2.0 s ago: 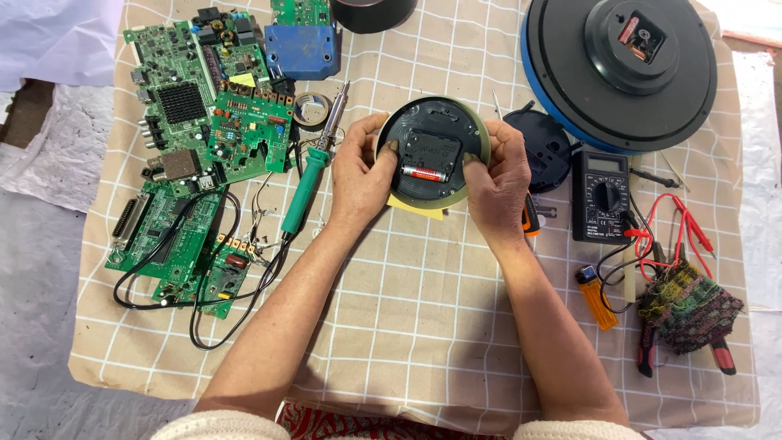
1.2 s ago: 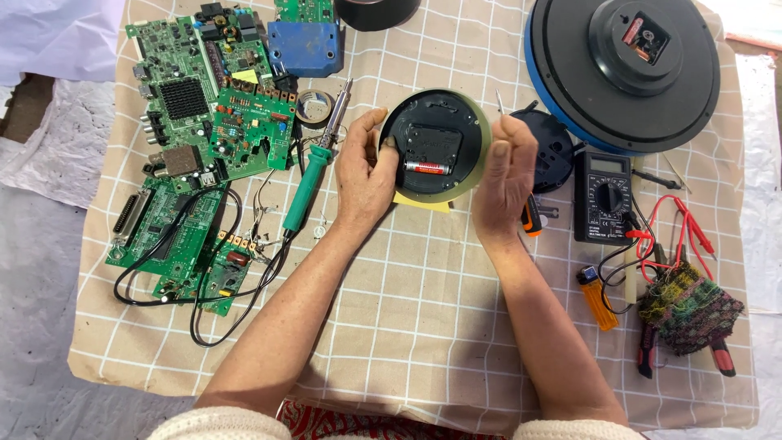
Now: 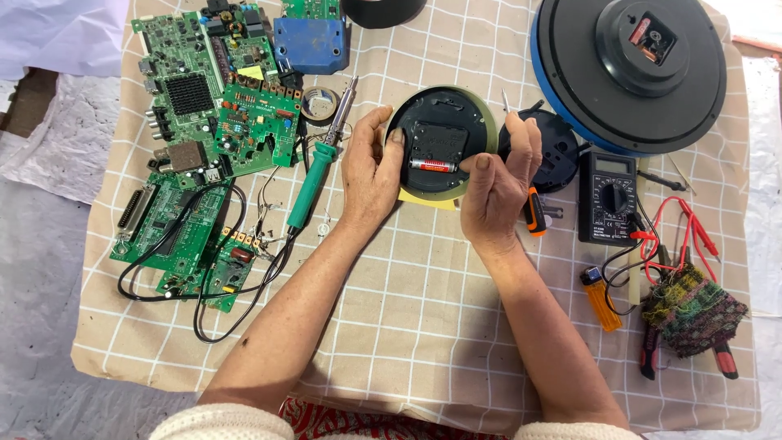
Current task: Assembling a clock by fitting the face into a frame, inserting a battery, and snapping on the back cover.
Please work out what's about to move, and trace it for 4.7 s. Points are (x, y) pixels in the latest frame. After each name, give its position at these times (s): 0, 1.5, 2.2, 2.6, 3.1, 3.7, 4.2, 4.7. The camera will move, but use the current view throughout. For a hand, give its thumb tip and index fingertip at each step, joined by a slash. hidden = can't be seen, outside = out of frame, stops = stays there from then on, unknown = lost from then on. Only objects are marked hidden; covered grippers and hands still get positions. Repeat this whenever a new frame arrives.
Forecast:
left hand: (393, 128)/(385, 107) (393, 130)/(385, 106) (394, 129)/(384, 110) (392, 128)/(383, 109) (392, 129)/(385, 109) (392, 129)/(383, 109) (390, 134)/(384, 110) (385, 143)/(385, 109)
right hand: (486, 158)/(463, 163) (478, 160)/(459, 164) (495, 160)/(479, 166) (478, 162)/(466, 145) (465, 157)/(462, 147) (500, 140)/(512, 123) (478, 158)/(491, 129) (477, 155)/(490, 130)

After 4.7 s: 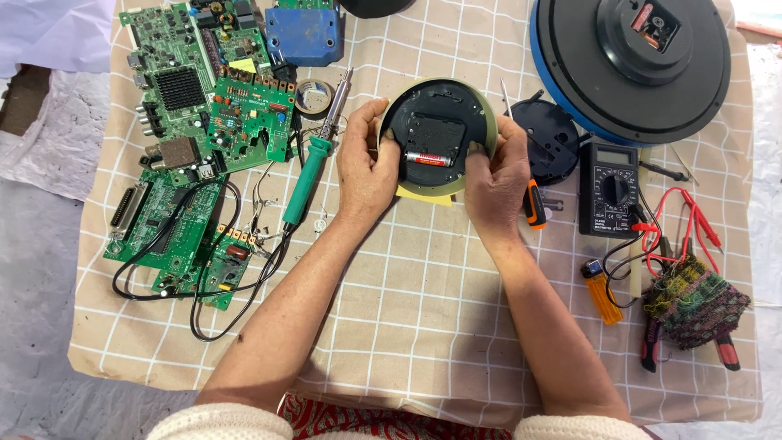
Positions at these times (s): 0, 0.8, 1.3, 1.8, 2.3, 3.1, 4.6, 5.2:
orange and black screwdriver: (533, 197) (533, 197) (533, 197) (533, 197) (533, 197) (533, 197) (536, 165) (540, 168)
left hand: (382, 136)/(381, 100) (383, 134)/(382, 98) (386, 119)/(383, 100) (370, 117)/(383, 100) (382, 119)/(388, 94) (385, 120)/(385, 90) (395, 120)/(392, 97) (400, 120)/(399, 101)
right hand: (475, 147)/(489, 120) (477, 148)/(488, 117) (474, 149)/(488, 116) (473, 150)/(490, 120) (474, 150)/(491, 117) (474, 150)/(491, 118) (519, 182)/(543, 162) (516, 186)/(527, 163)

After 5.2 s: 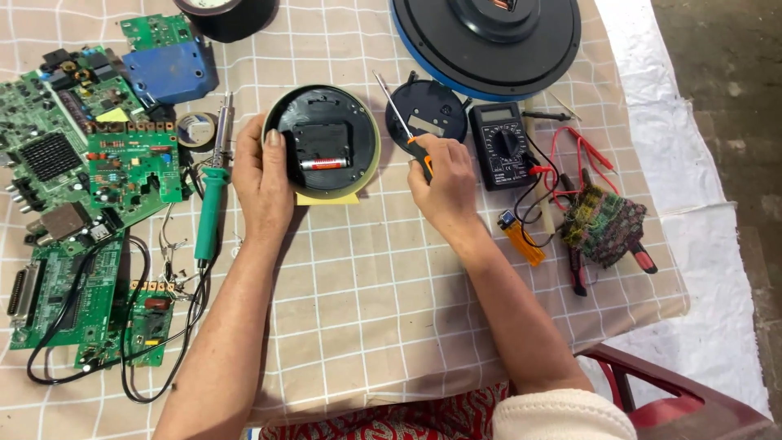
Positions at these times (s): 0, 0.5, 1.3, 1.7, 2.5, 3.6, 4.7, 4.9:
round green clock with yellow base: (323, 143) (321, 144) (322, 143) (322, 142) (332, 153) (340, 168) (348, 172) (352, 174)
black round back cover with barcode: (426, 115) (426, 115) (426, 115) (424, 119) (435, 89) (431, 104) (442, 105) (444, 105)
orange and black screwdriver: (413, 143) (400, 147) (389, 152) (372, 177) stops
left hand: (270, 132)/(267, 114) (269, 131)/(267, 115) (270, 130)/(269, 113) (269, 130)/(267, 113) (282, 142)/(281, 129) (292, 159)/(290, 144) (302, 164)/(298, 142) (304, 167)/(301, 144)
right hand: (420, 165)/(418, 141) (411, 170)/(410, 147) (406, 166)/(407, 155) (454, 149)/(455, 130) (457, 140)/(453, 128) (475, 146)/(469, 127) (489, 146)/(482, 129) (489, 145)/(484, 130)

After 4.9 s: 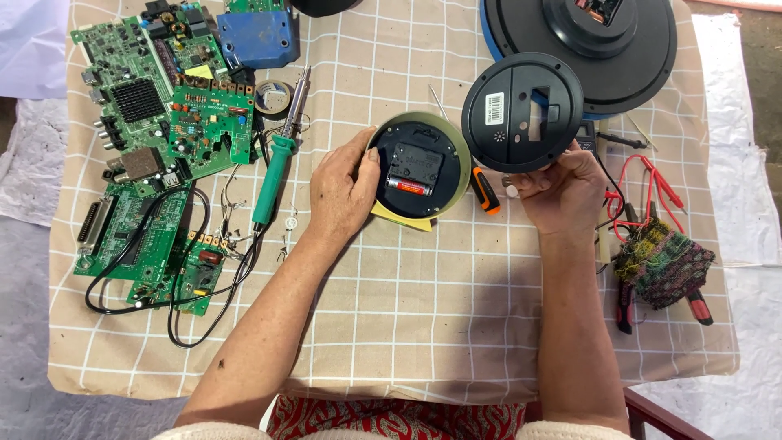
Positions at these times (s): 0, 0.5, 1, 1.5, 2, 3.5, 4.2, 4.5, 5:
round green clock with yellow base: (418, 167) (419, 176) (411, 228) (411, 228) (411, 228) (406, 202) stops
black round back cover with barcode: (523, 112) (518, 121) (426, 162) (416, 185) (413, 194) (421, 167) stops
left hand: (373, 152)/(374, 128) (370, 151)/(364, 124) (386, 170)/(367, 134) (369, 156)/(373, 141) (378, 160)/(379, 147) (353, 118)/(373, 121) (364, 123)/(376, 119) (387, 142)/(378, 128) (379, 137)/(378, 127)
right hand: (560, 162)/(559, 146) (553, 170)/(551, 170) (475, 206)/(465, 187) (496, 168)/(479, 163) (413, 154)/(412, 141) (458, 157)/(462, 143) stops

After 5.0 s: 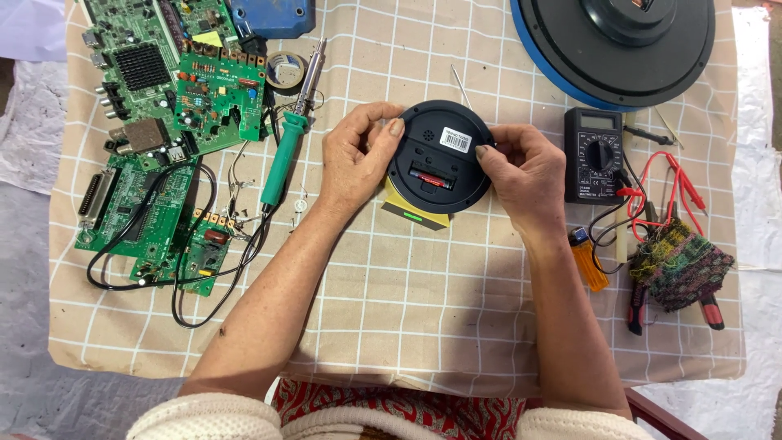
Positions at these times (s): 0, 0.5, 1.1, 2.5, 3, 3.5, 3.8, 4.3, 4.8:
round green clock with yellow base: (424, 196) (423, 195) (422, 193) (417, 212) stops
black round back cover with barcode: (440, 156) (440, 157) (442, 154) (482, 103) (446, 152) (439, 158) (440, 159) (449, 156) (446, 156)
left hand: (398, 121)/(397, 110) (389, 114)/(401, 108) (385, 118)/(402, 108) (417, 145)/(387, 106) (397, 129)/(394, 108) (397, 129)/(394, 111) (400, 127)/(398, 109) stops
right hand: (474, 145)/(481, 131) (476, 138)/(481, 133) (481, 131)/(485, 128) (516, 128)/(522, 132) (505, 130)/(525, 120) (478, 146)/(490, 135) (483, 152)/(495, 141) (494, 151)/(506, 143) (490, 150)/(500, 140)

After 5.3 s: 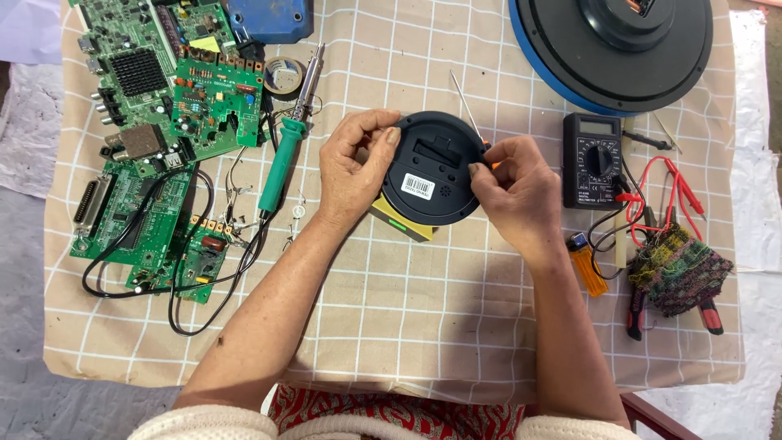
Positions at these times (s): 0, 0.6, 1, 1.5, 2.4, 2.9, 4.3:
round green clock with yellow base: (408, 213) (406, 214) (406, 215) (407, 214) (407, 215) (406, 216) (421, 172)
left hand: (397, 128)/(395, 114) (392, 131)/(395, 117) (399, 129)/(402, 113) (383, 119)/(402, 104) (385, 122)/(404, 110) (392, 129)/(403, 111) (365, 111)/(377, 99)

